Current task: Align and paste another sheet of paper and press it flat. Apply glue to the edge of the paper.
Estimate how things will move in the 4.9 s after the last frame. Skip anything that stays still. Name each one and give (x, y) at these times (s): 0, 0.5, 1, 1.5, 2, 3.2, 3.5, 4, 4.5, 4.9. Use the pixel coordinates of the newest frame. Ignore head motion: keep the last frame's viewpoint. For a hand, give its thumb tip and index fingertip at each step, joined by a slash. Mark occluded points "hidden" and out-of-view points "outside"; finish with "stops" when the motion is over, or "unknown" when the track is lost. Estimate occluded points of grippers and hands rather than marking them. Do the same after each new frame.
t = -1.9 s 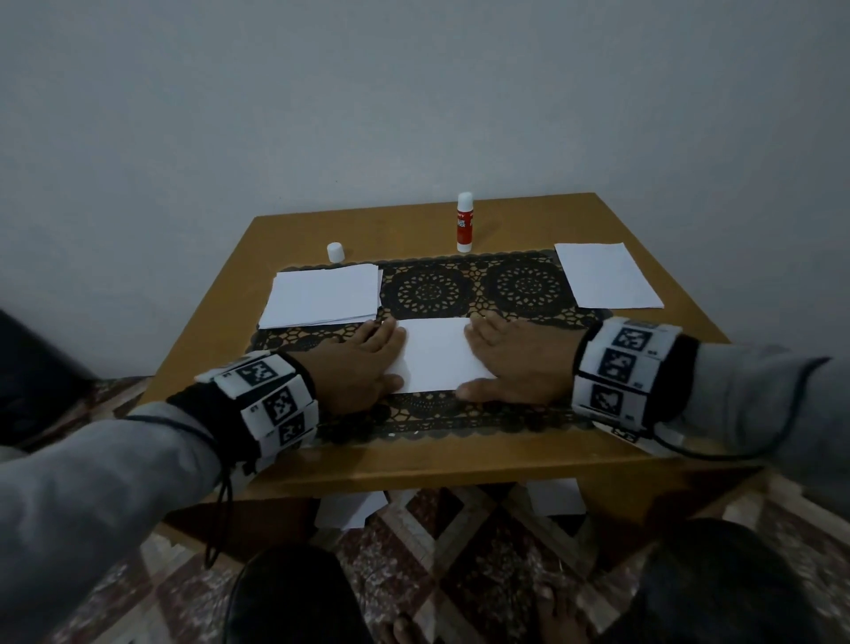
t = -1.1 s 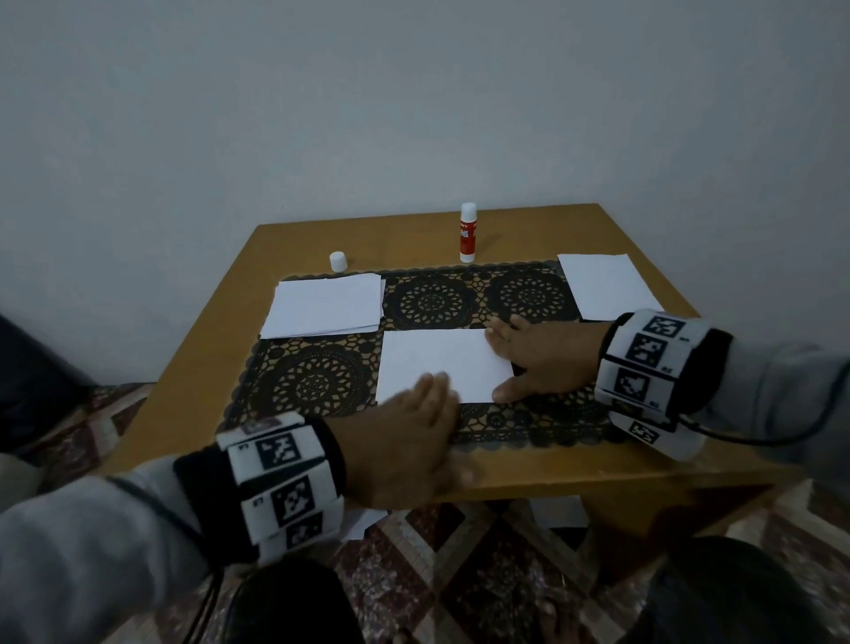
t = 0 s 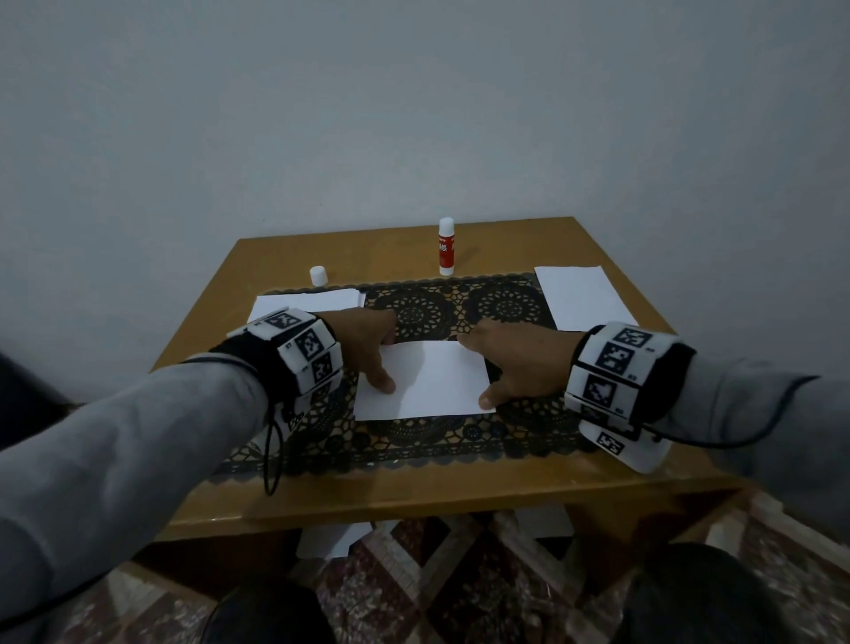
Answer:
white paper sheet: (425, 380) (425, 380) (424, 377) (369, 325) (303, 299) hidden hidden hidden hidden hidden
white paper sheet: (583, 297) (583, 297) (583, 297) (583, 297) (583, 297) (583, 297) (571, 285) (538, 267) (441, 308) (427, 370)
left hand: (393, 389)/(388, 343) (397, 388)/(389, 343) (391, 365)/(390, 331) (319, 312)/(319, 308) (247, 315)/(260, 308) (356, 321)/(366, 315) (360, 325)/(369, 320) (401, 329)/(410, 319) (406, 305)/(385, 283) (386, 357)/(385, 344)
right hand: (473, 401)/(463, 340) (473, 401)/(460, 336) (473, 402)/(459, 333) (424, 324)/(429, 332) (354, 307)/(361, 313) (551, 328)/(577, 308) (561, 314)/(567, 315) (556, 273)/(566, 268) (499, 283)/(513, 278) (475, 279)/(477, 277)

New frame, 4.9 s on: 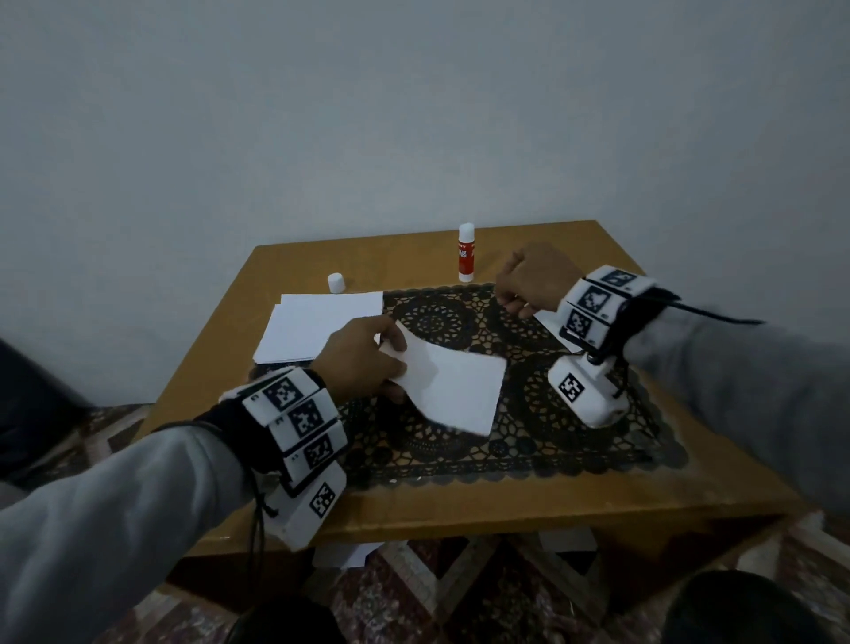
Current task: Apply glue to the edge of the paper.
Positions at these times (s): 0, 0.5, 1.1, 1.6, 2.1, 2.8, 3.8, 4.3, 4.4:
white paper sheet: (449, 382) (456, 382) (454, 385) (454, 385) (454, 385) (454, 385) (453, 380) (444, 393) (444, 400)
red and white glue stick: (466, 252) (465, 253) (434, 309) (406, 326) (480, 322) (496, 325) (548, 349) (516, 324) (508, 327)
left hand: (406, 368)/(405, 355) (413, 390)/(417, 386) (426, 426)/(408, 413) (422, 425)/(408, 413) (426, 410)/(432, 381) (440, 403)/(469, 367) (441, 381)/(447, 340) (428, 377)/(438, 349) (430, 395)/(435, 357)
right hand: (497, 287)/(499, 285) (451, 265)/(461, 257) (422, 306)/(432, 313) (392, 334)/(403, 323) (468, 329)/(479, 318) (479, 339)/(491, 323) (525, 347)/(544, 343) (499, 310)/(512, 313) (493, 318)/(498, 316)

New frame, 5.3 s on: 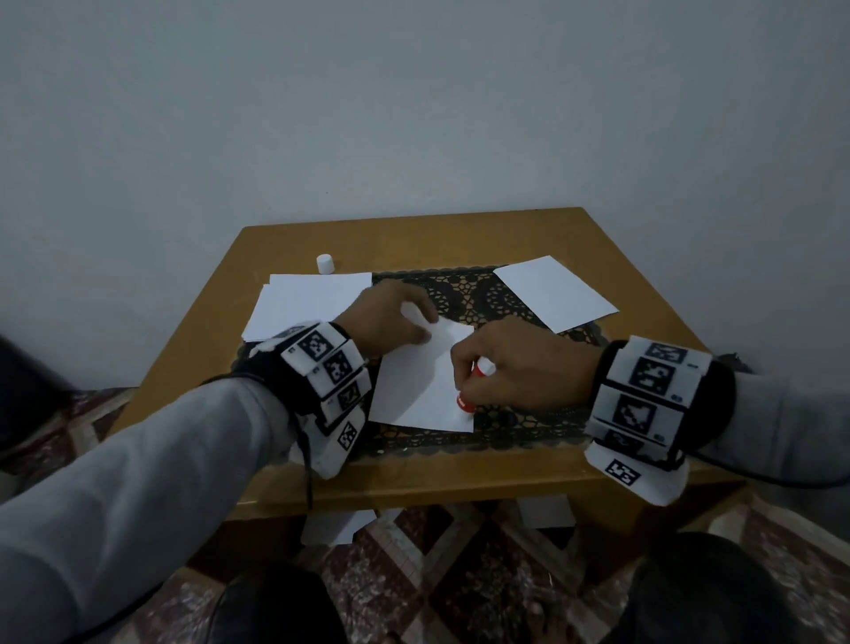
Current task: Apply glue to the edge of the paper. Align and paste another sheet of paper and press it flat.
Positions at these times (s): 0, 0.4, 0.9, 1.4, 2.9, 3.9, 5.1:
white paper sheet: (424, 376) (436, 376) (439, 373) (446, 373) (446, 373) (446, 373) hidden
white paper sheet: (554, 292) (554, 292) (554, 292) (554, 292) (554, 292) (536, 270) (433, 372)
red and white glue stick: (475, 384) (519, 308) (487, 323) (493, 341) (468, 235) stops
left hand: (428, 331)/(436, 319) (396, 365)/(428, 360) (400, 379)/(421, 358) (419, 389)/(434, 354) (404, 380)/(443, 367) (410, 375)/(439, 361) (381, 366)/(354, 380)
right hand: (459, 388)/(463, 395) (510, 292)/(518, 307) (476, 316)/(479, 324) (482, 339)/(486, 350) (465, 254)/(479, 240) (548, 285)/(563, 276) (477, 345)/(494, 352)

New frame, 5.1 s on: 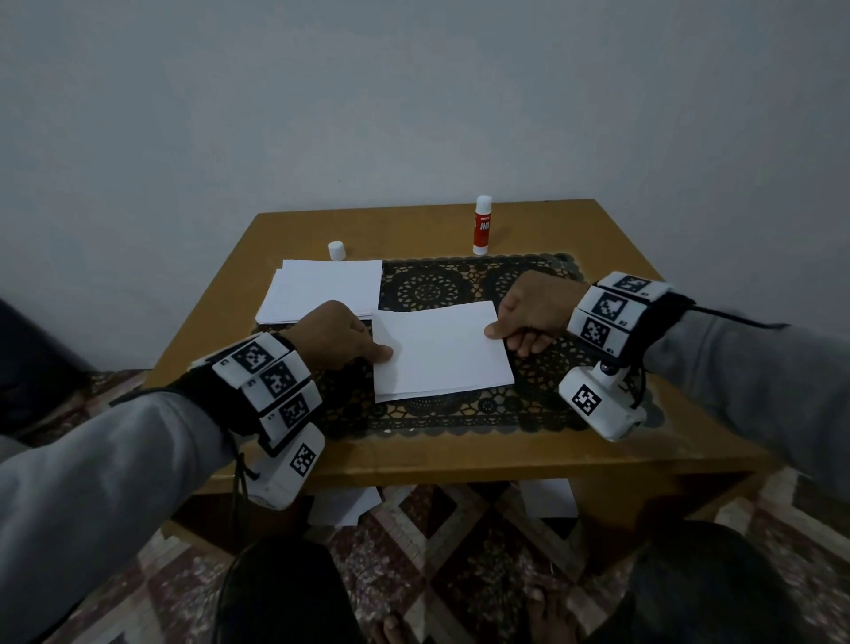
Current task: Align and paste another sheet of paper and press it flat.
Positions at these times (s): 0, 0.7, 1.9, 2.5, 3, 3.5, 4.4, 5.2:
white paper sheet: (441, 348) (438, 356) (435, 354) (435, 354) (435, 354) (435, 354) (435, 354) (348, 280)
left hand: (390, 350)/(363, 363) (392, 364)/(370, 366) (399, 380)/(406, 334) (402, 380)/(403, 332) (439, 380)/(426, 328) (451, 469)/(429, 385) (421, 377)/(404, 320) (311, 292)/(312, 277)
right hand: (485, 332)/(501, 339) (482, 339)/(502, 346) (473, 458)/(474, 371) (449, 401)/(448, 337) (486, 372)/(476, 315) (485, 373)/(475, 316) (481, 376)/(482, 328) (410, 284)/(418, 292)

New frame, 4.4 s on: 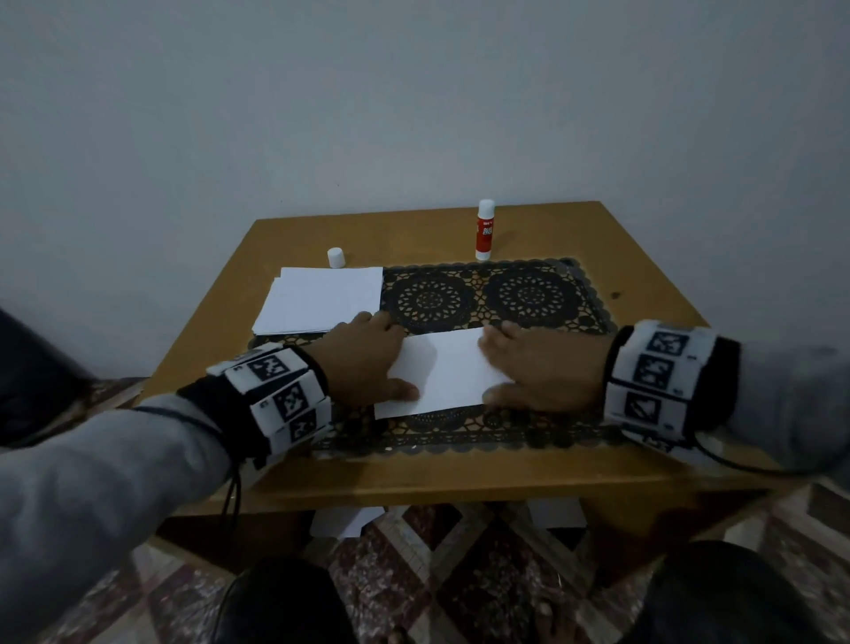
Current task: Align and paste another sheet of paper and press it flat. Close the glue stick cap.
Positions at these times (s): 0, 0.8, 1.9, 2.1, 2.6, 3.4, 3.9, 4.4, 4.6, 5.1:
white paper sheet: (442, 370) (346, 291) (322, 298) (324, 299) hidden hidden hidden hidden hidden hidden
stack of white paper: (321, 299) (321, 299) (321, 299) (321, 299) (324, 300) (398, 266) (440, 291) (445, 331) stops
left hand: (423, 389)/(405, 330) (309, 302)/(310, 287) (291, 303)/(289, 290) (290, 301)/(284, 293) (293, 295)/(268, 296) (361, 272)/(362, 247) (376, 304)/(379, 307) (387, 336)/(384, 335) (380, 331)/(377, 336) (371, 296)/(374, 299)
right hand: (486, 388)/(486, 337) (412, 293)/(420, 300) (376, 296)/(381, 297) (387, 295)/(391, 296) (384, 288)/(392, 294) (452, 272)/(455, 261) (501, 299)/(506, 306) (504, 331)/(518, 343) (506, 312)/(525, 326) (472, 239)/(491, 229)

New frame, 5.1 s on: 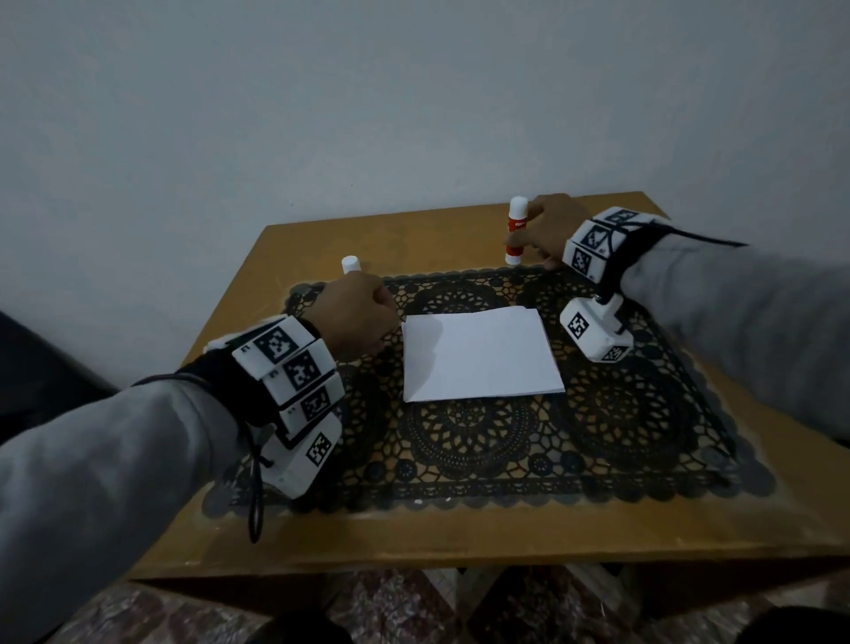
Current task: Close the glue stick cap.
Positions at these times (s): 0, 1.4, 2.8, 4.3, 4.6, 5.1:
red and white glue stick: (515, 231) (478, 245) (452, 258) (463, 271) (480, 259) (477, 241)
small white glue cap: (351, 264) (351, 264) hidden (424, 257) (435, 249) (433, 219)
left hand: (391, 313)/(394, 317) (470, 220)/(471, 242) (445, 231)/(451, 254) (426, 256)/(441, 248) (443, 210)/(430, 270) (447, 221)/(449, 230)
right hand: (503, 242)/(523, 230) (480, 295)/(492, 297) (461, 295)/(480, 301) (477, 282)/(476, 287) (484, 265)/(483, 269) (497, 251)/(488, 262)

